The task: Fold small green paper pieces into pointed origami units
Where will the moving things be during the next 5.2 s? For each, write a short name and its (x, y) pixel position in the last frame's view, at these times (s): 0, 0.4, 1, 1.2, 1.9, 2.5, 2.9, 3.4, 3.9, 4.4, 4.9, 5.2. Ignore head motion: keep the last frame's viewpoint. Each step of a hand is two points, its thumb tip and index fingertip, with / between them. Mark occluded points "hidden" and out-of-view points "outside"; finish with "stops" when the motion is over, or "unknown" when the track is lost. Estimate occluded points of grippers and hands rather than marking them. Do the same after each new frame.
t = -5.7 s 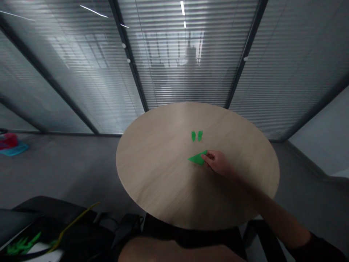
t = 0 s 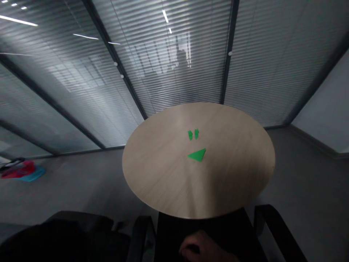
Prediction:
green paper sheet folded into a triangle: (198, 155) (198, 155) (197, 157) (197, 157) (193, 149) stops
right hand: (183, 254)/(178, 256) (197, 255)/(197, 258) (199, 154)/(198, 152) (195, 156)/(199, 154) (193, 150)/(196, 152) (192, 151)/(194, 154) (192, 153)/(195, 155) (192, 153)/(195, 156) (192, 153)/(195, 157) (191, 153)/(195, 157) (192, 150)/(195, 153) (192, 149)/(196, 154)

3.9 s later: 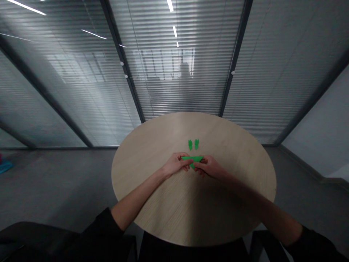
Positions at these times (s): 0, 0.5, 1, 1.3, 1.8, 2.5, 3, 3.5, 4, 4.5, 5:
left hand: (194, 161)/(191, 163) (195, 160)/(192, 162) (195, 160)/(192, 162) (197, 165)/(192, 161) (195, 163)/(191, 158) (189, 153)/(187, 155) (195, 158)/(193, 162) (193, 160)/(192, 161) (193, 160)/(192, 161) (194, 161)/(193, 161) (192, 158)/(192, 152)
right hand: (192, 165)/(194, 169) (191, 165)/(194, 169) (192, 161)/(195, 165) (193, 160)/(195, 166) (192, 163)/(192, 164) (192, 163)/(197, 167) (192, 162)/(195, 166) (198, 154)/(200, 160) (200, 153)/(201, 158) (196, 155)/(197, 152) (196, 156)/(197, 156)

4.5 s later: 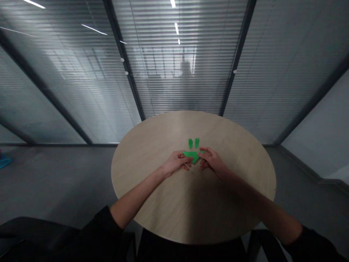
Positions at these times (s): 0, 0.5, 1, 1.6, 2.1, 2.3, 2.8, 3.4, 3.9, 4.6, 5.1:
left hand: (194, 159)/(193, 160) (193, 156)/(192, 150) (194, 160)/(192, 154) (195, 156)/(193, 154) (194, 157)/(193, 156) (192, 155)/(193, 155) (195, 156)/(193, 153) (195, 156)/(194, 160) stops
right hand: (197, 154)/(198, 151) (197, 155)/(197, 155) (198, 154)/(199, 148) (195, 157)/(197, 156) (195, 156)/(197, 156) (196, 156)/(196, 155) (197, 153)/(196, 155) (195, 155)/(195, 160) stops

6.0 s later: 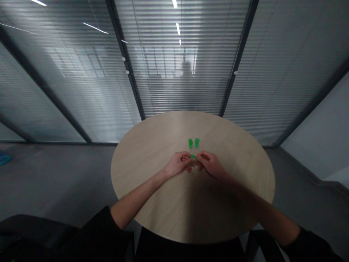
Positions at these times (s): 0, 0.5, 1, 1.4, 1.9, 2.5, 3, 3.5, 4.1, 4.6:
left hand: (198, 159)/(192, 162) (196, 156)/(192, 162) (194, 155)/(191, 160) (195, 155)/(190, 160) (197, 158)/(191, 165) (194, 152)/(191, 161) (195, 154)/(192, 165) stops

